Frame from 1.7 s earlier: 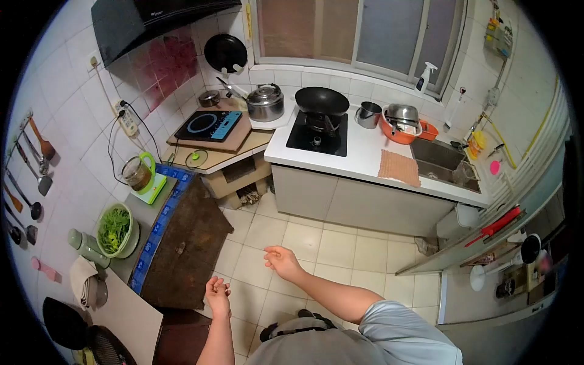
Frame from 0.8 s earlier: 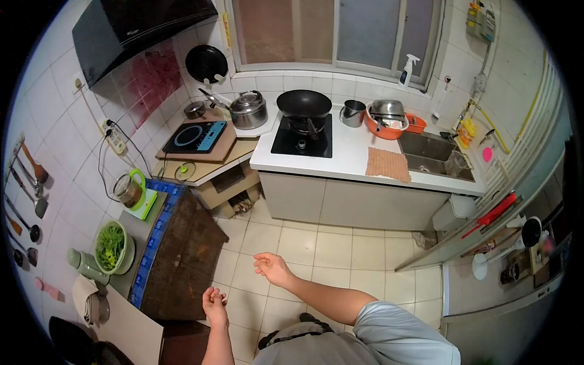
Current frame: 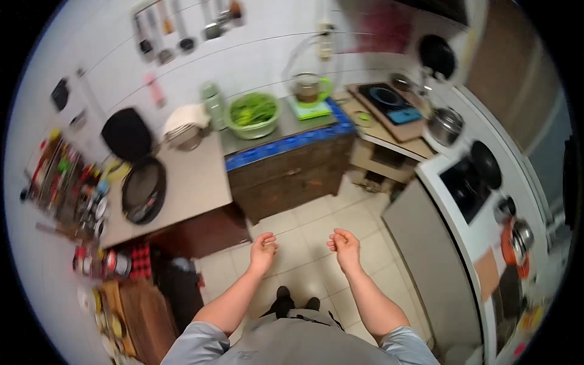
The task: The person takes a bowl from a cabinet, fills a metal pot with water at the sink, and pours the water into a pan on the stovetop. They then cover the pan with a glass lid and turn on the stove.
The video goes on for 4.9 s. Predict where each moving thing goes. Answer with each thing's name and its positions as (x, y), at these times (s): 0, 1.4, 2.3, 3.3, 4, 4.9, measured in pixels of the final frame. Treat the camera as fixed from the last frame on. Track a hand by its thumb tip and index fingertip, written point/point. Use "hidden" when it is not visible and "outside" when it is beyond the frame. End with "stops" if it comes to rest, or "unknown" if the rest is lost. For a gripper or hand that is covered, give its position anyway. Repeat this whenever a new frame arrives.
wooden cabinet door: (208, 234) (208, 234) (201, 243) (242, 254) (255, 248) (228, 241)
left hand: (273, 245)/(271, 234) (144, 256)/(141, 250) (155, 258)/(153, 247) (253, 296)/(246, 282) (210, 295)/(208, 285) (203, 261)/(202, 259)
right hand: (336, 235)/(334, 230) (161, 244)/(163, 240) (170, 249)/(165, 238) (244, 282)/(238, 267) (266, 266)/(264, 249) (211, 249)/(213, 249)

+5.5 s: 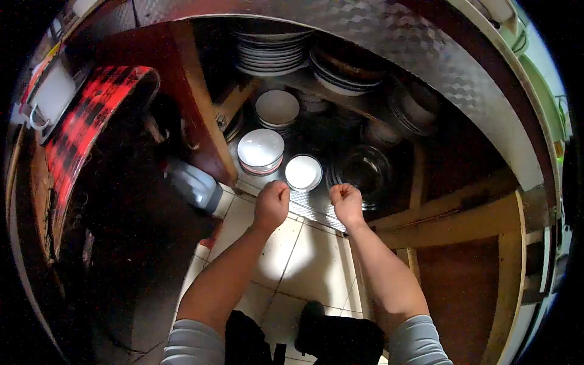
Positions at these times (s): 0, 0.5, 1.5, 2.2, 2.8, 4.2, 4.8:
left hand: (287, 189)/(285, 189) (297, 156)/(296, 157) (302, 142)/(303, 143) (304, 146)/(305, 143) (315, 147)/(312, 140) unknown
right hand: (332, 186)/(332, 192) (341, 154)/(339, 159) (359, 114)/(360, 115) (381, 55)/(375, 60) (405, 71)/(399, 73) unknown

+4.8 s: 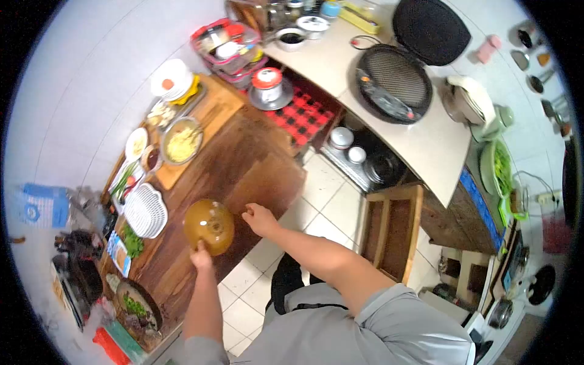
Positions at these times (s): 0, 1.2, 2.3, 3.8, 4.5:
wooden cabinet door: (391, 233) (355, 196) (327, 150) hidden hidden
left hand: (200, 242)/(194, 240) (190, 248)/(179, 245) (197, 245)/(191, 239) outside outside
right hand: (245, 214)/(249, 205) (364, 191)/(362, 194) (217, 198)/(217, 196) outside outside

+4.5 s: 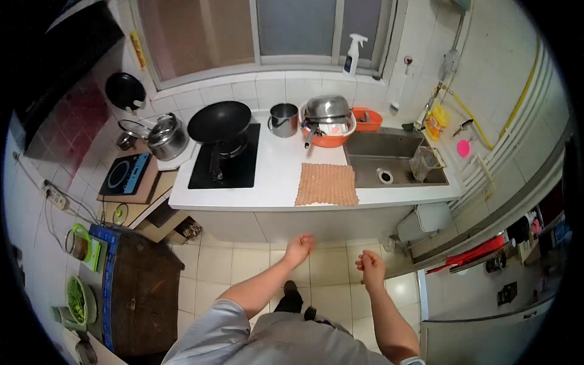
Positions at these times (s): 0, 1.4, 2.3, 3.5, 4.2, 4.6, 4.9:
small steel pot: (284, 120) (284, 120) (284, 120) (320, 81) (404, 143) stops
left hand: (310, 242)/(312, 237) (217, 157)/(212, 160) (270, 122)/(267, 125) (306, 82)/(309, 79) (395, 139)/(394, 138) (398, 135)/(396, 134) (398, 134)/(397, 135)
right hand: (365, 255)/(363, 252) (215, 166)/(214, 171) (293, 169)/(291, 174) (350, 92)/(349, 94) (416, 143)/(413, 146) (422, 125)/(423, 129) (419, 129)/(420, 133)

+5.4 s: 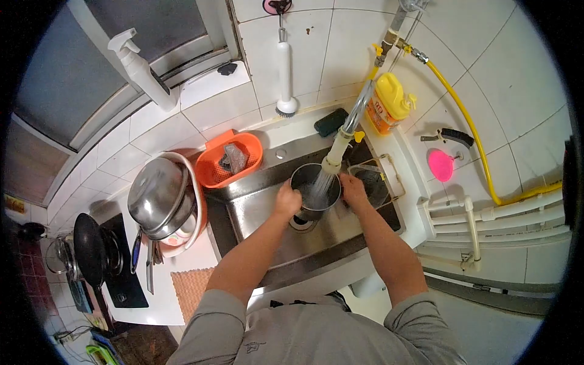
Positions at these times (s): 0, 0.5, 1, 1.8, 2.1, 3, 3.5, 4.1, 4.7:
small steel pot: (315, 191) (318, 189) (321, 215) (309, 232) (313, 203) (320, 192) (320, 191) (320, 190) (320, 195)
left hand: (292, 191)/(293, 180) (299, 189)/(298, 176) (307, 204)/(304, 199) (289, 202)/(301, 223) (296, 197)/(295, 189) (300, 195)/(297, 176) (299, 196)/(301, 176) (300, 191)/(300, 177) (299, 187)/(299, 186)
right hand: (341, 177)/(339, 181) (340, 192)/(339, 188) (339, 210)/(337, 209) (324, 206)/(332, 224) (337, 190)/(334, 198) (343, 188)/(344, 189) (343, 187)/(345, 191) (343, 184)/(346, 187) (343, 182)/(345, 186)

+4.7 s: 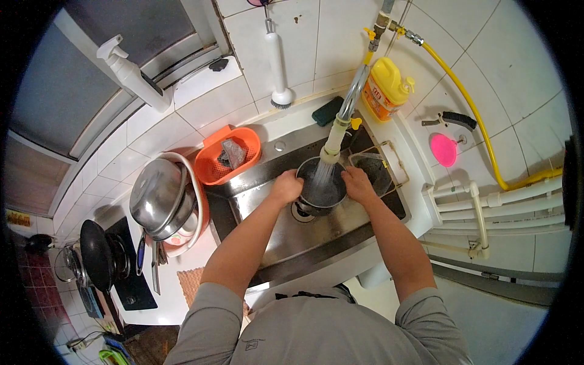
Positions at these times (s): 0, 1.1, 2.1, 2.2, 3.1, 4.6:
left hand: (299, 179)/(299, 177) (302, 187)/(298, 188) (301, 185)/(297, 181) (302, 184)/(297, 179) (302, 183)/(298, 170) (306, 184)/(297, 164)
right hand: (344, 171)/(346, 176) (339, 188)/(338, 184) (341, 185)/(342, 188) (342, 185)/(342, 190) (343, 185)/(350, 191) (344, 167)/(345, 175)

